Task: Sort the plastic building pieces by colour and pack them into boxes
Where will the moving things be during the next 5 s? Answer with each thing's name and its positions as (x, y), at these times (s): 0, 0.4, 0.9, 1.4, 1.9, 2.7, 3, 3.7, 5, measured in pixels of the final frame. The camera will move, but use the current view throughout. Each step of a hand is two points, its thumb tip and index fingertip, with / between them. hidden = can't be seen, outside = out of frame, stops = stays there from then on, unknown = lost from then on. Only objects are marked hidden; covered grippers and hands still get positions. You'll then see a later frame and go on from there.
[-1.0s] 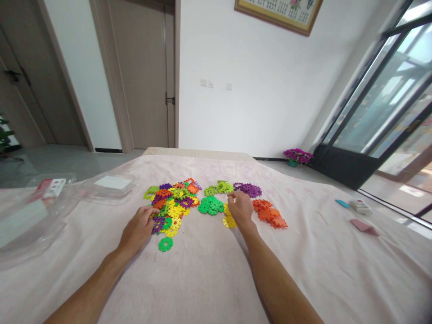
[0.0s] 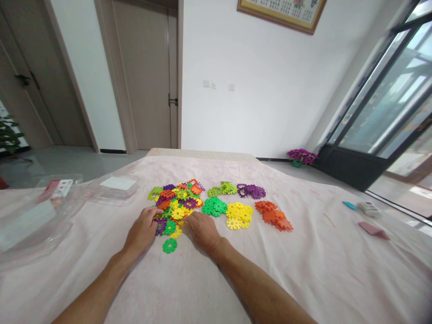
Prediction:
yellow round piece: (181, 222) (220, 199) hidden hidden hidden hidden hidden hidden hidden
yellow round piece: (178, 213) (178, 213) (178, 213) (177, 213) (189, 207) hidden hidden hidden hidden
orange plastic piece: hidden hidden hidden hidden (179, 218) (179, 218) (180, 217) (208, 195) hidden
right hand: (185, 224)/(186, 226) (226, 195)/(222, 195) (222, 199)/(218, 200) (180, 214)/(182, 212) (193, 207)/(193, 208) (211, 205)/(207, 204) (182, 224)/(183, 222) (207, 196)/(207, 198) (182, 233)/(185, 227)

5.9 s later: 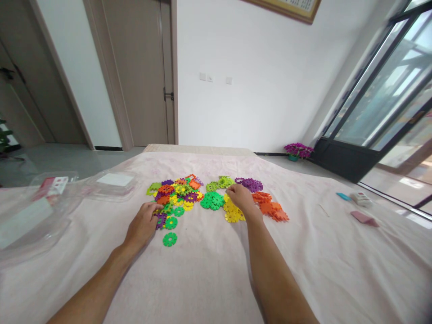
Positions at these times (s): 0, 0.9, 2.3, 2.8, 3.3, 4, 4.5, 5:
green round piece: (171, 222) (173, 219) (204, 203) hidden hidden hidden hidden hidden
yellow round piece: hidden hidden (170, 219) (172, 220) (216, 196) hidden hidden hidden
right hand: (231, 193)/(228, 195) (170, 223)/(177, 216) (206, 194)/(203, 193) (173, 222)/(176, 218) (221, 194)/(217, 193) (208, 232)/(202, 230) (208, 229)/(203, 228) (207, 228)/(203, 228)

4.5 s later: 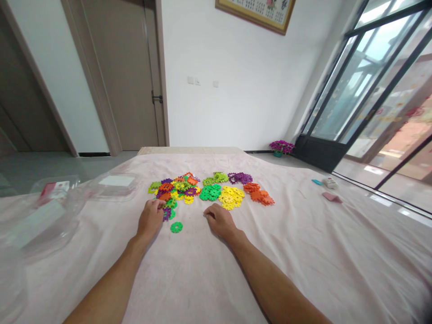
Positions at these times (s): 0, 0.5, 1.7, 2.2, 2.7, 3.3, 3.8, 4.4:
left hand: (159, 210)/(165, 205) (159, 207)/(164, 203) (197, 192)/(194, 185) (197, 186)/(197, 180) (183, 189)/(184, 186) (160, 199)/(157, 193) (162, 200)/(159, 191) (162, 202)/(162, 192)

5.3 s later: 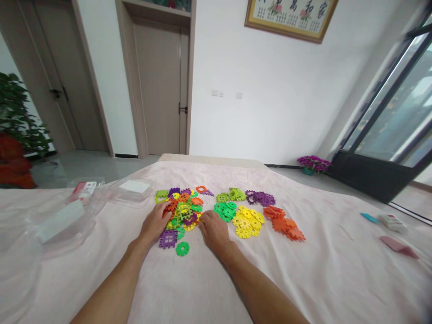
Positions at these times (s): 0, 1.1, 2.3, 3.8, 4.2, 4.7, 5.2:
orange plastic piece: hidden (203, 215) (276, 205) hidden hidden hidden hidden
yellow round piece: (190, 225) (190, 225) (190, 225) (248, 210) hidden hidden hidden
lime green square piece: hidden (186, 220) (186, 220) (186, 220) (188, 219) (193, 210) hidden
right hand: (200, 223)/(200, 221) (206, 214)/(203, 211) (276, 212)/(277, 208) (248, 204)/(245, 205) (195, 218)/(198, 215) (194, 213)/(200, 213) unknown

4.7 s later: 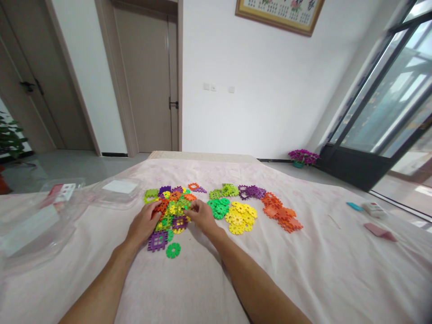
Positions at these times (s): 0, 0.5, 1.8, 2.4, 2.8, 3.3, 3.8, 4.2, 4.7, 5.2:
orange round piece: (190, 197) (190, 197) (227, 187) hidden hidden hidden hidden hidden hidden hidden
green round piece: hidden (189, 207) (189, 207) (189, 207) (189, 206) (198, 199) (217, 203) hidden hidden hidden
purple square piece: (180, 222) (180, 222) (180, 222) (180, 222) (180, 222) (180, 222) (180, 222) (180, 222) (198, 203) (250, 191)

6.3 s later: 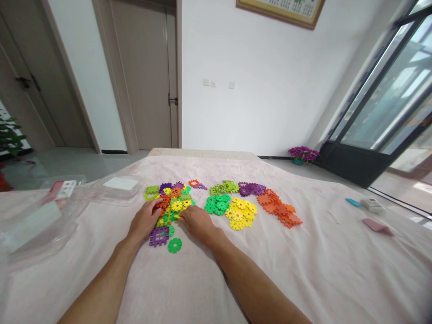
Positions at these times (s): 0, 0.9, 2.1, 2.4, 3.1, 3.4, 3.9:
yellow round piece: (178, 215) (227, 207) hidden hidden hidden hidden hidden
yellow round piece: (188, 212) (188, 212) (201, 203) (235, 206) hidden hidden hidden
lime green plastic piece: hidden hidden (187, 202) (187, 202) (186, 203) (187, 204) (214, 192)
right hand: (180, 220)/(183, 221) (222, 198)/(218, 200) (207, 199)/(206, 202) (237, 198)/(236, 202) (187, 210)/(188, 206) (188, 208)/(190, 206) (216, 190)/(215, 190)

